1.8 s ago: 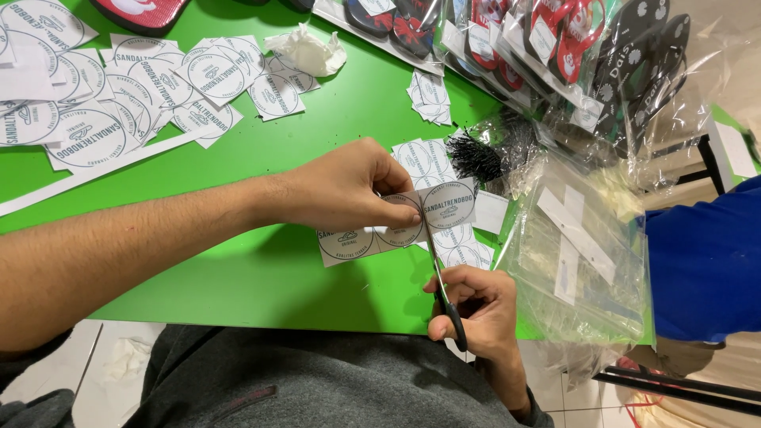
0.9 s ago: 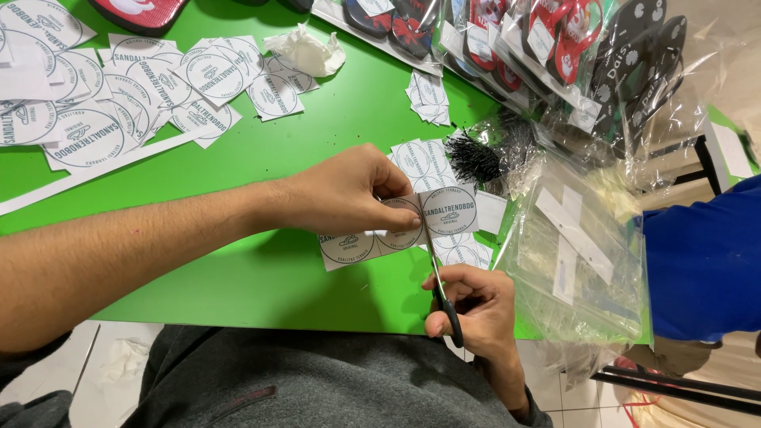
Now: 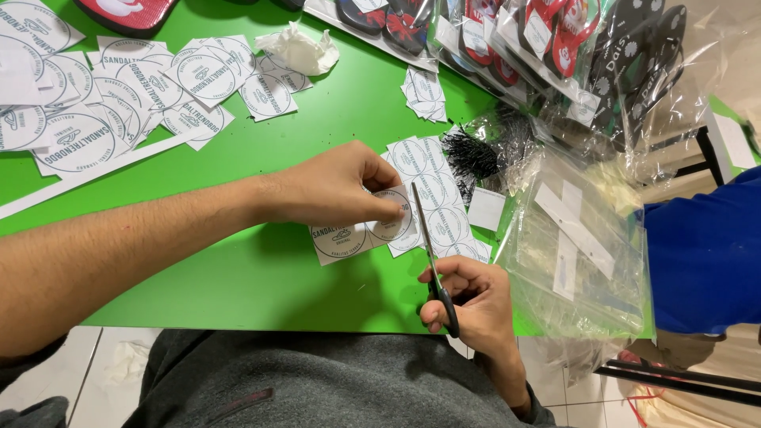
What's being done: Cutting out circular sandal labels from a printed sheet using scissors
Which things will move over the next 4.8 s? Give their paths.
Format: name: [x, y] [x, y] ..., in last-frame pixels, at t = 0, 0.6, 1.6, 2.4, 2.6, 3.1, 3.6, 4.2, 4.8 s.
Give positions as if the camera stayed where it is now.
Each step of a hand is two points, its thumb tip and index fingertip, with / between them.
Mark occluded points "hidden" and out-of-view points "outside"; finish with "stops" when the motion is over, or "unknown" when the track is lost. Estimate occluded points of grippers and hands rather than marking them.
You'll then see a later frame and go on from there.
black-handled scissors: [433, 271] [446, 258] [453, 276] [441, 281] stops
short printed label strip: [366, 226] [380, 212] [408, 173] [409, 193] stops
left hand: [394, 213]/[357, 198] [407, 196]/[398, 185] [398, 183]/[412, 176] [398, 204]/[430, 187] stops
right hand: [412, 308]/[423, 281] [421, 290]/[432, 264] [435, 310]/[436, 282] [434, 326]/[429, 293] [434, 330]/[431, 294] [438, 332]/[431, 294] [436, 330]/[432, 294] [438, 329]/[431, 293] [434, 325]/[432, 291]

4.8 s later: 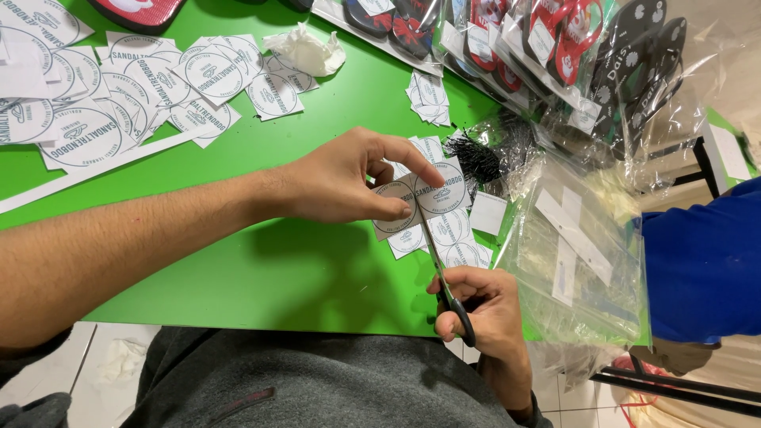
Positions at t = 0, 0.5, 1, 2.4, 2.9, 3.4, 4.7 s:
black-handled scissors: [441, 279] [443, 281] [443, 281] [444, 281] [443, 281] [444, 281] [471, 273]
short printed label strip: [417, 199] [419, 202] [420, 202] [423, 217] [424, 220] [424, 221] [387, 222]
left hand: [403, 207]/[439, 192] [405, 214]/[442, 197] [408, 216]/[444, 195] [415, 237]/[445, 211] [412, 239]/[444, 217] [410, 242]/[446, 220] [393, 221]/[415, 199]
right hand: [436, 326]/[434, 292] [442, 332]/[437, 292] [439, 330]/[436, 292] [445, 333]/[436, 294] [443, 334]/[435, 294] [445, 333]/[436, 295] [438, 295]/[452, 278]

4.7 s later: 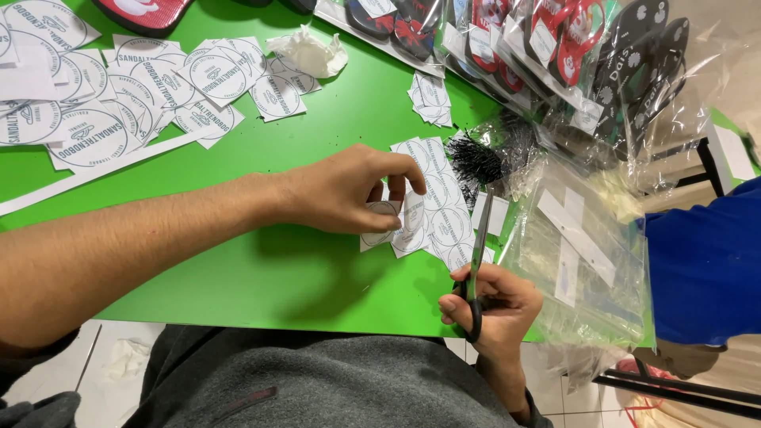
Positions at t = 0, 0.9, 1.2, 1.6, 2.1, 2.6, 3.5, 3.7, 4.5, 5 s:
black-handled scissors: [473, 273] [468, 270] [468, 262] [469, 252] [463, 248] [464, 249] [466, 250] [467, 250] [504, 255] [490, 263]
long printed label strip: [438, 200] [438, 200] [438, 200] [438, 200] [425, 213] [417, 217] [419, 209] [418, 201] [403, 247] [385, 219]
stack of printed label strips: [435, 204] [435, 204] [435, 204] [435, 204] [424, 220] [413, 223] [426, 239] stops
left hand: [396, 222]/[418, 200] [403, 254]/[433, 224] [390, 259]/[401, 239] [380, 265]/[397, 252] [399, 238]/[398, 214] [396, 225]/[404, 199] [394, 169]/[385, 158] [402, 142]/[392, 142] [376, 246]/[445, 244] [398, 248]/[430, 206]
right hand: [441, 295]/[455, 278] [435, 294]/[450, 276] [438, 283]/[453, 266] [439, 273]/[452, 253] [429, 275]/[448, 250] [428, 274]/[447, 250] [431, 273]/[451, 249] [433, 273]/[452, 249] [474, 269]/[481, 252] [458, 288]/[468, 260]

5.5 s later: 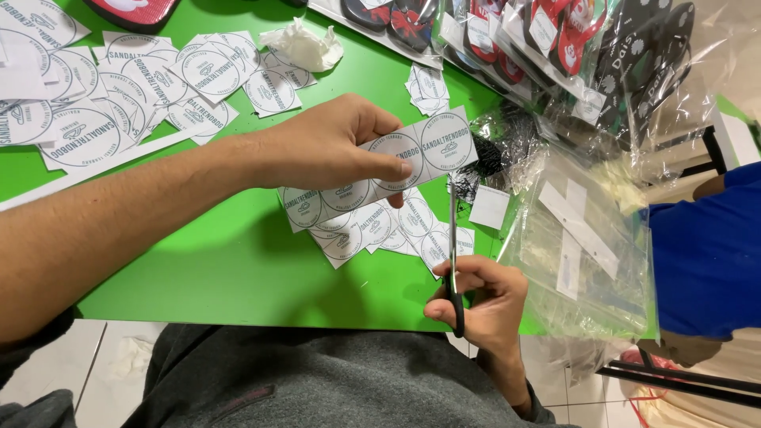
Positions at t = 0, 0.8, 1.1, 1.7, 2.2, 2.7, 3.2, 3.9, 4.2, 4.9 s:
long printed label strip: [380, 166] [398, 194] stops
left hand: [417, 173]/[407, 195] [430, 188]/[422, 208] [429, 193]/[398, 210] [431, 192]/[378, 202] [424, 190]/[375, 199] [429, 191]/[371, 198] [431, 191]/[378, 205] [434, 196]/[407, 220] [429, 186]/[411, 210] [426, 191]/[406, 212]
right hand: [422, 309]/[438, 272] [430, 328]/[433, 275] [423, 322]/[433, 274] [428, 325]/[432, 277] [425, 322]/[429, 279] [432, 325]/[432, 280] [433, 324]/[435, 284] [421, 304]/[441, 279] [420, 309]/[433, 266] [434, 310]/[446, 270]

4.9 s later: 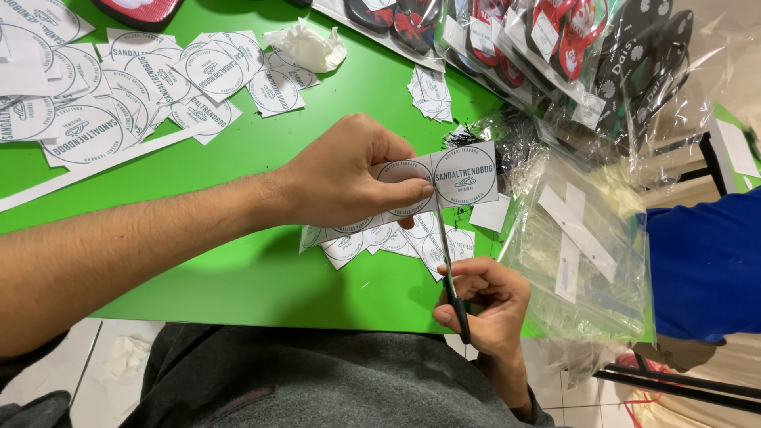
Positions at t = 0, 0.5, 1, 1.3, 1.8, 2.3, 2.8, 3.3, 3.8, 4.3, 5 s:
long printed label strip: [400, 194] [400, 195] [403, 196] [401, 196] [403, 205] [403, 206] [405, 212] [406, 214] [405, 214] [404, 217] [398, 224]
left hand: [428, 191]/[408, 212] [430, 192]/[415, 212] [432, 193]/[418, 215] [435, 194]/[416, 217] [437, 201]/[407, 223] [439, 204]/[410, 225] [439, 211]/[408, 231] [435, 190]/[374, 201] [434, 192]/[374, 203] [435, 195]/[375, 206] [440, 202]/[418, 240]

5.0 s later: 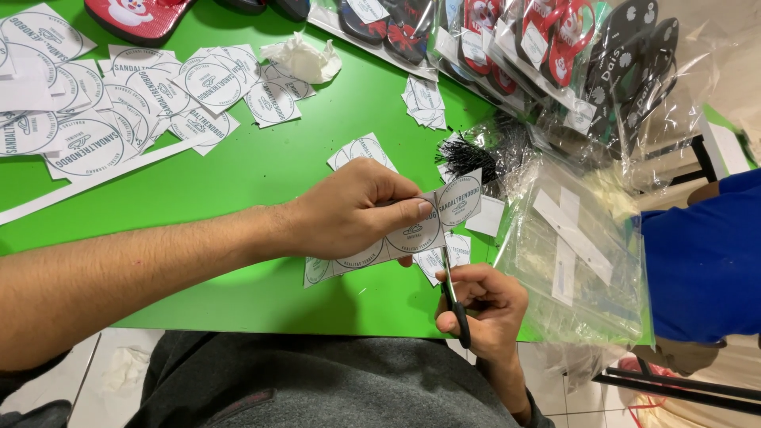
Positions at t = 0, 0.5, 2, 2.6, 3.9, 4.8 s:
black-handled scissors: [448, 279] [446, 279] [487, 264] [513, 260] [443, 285] [445, 282]
long printed label strip: [392, 232] [379, 239] [373, 293] [394, 265] [398, 199] [403, 205]
left hand: [433, 210]/[412, 247] [431, 212]/[402, 247] [407, 283]/[438, 252] [408, 262]/[396, 257] [416, 192]/[400, 194] [420, 195]/[406, 206]
right hand: [438, 320]/[445, 277] [436, 318]/[443, 275] [439, 292]/[468, 269] [464, 272]/[501, 262] [429, 329]/[439, 287] [434, 326]/[445, 284]

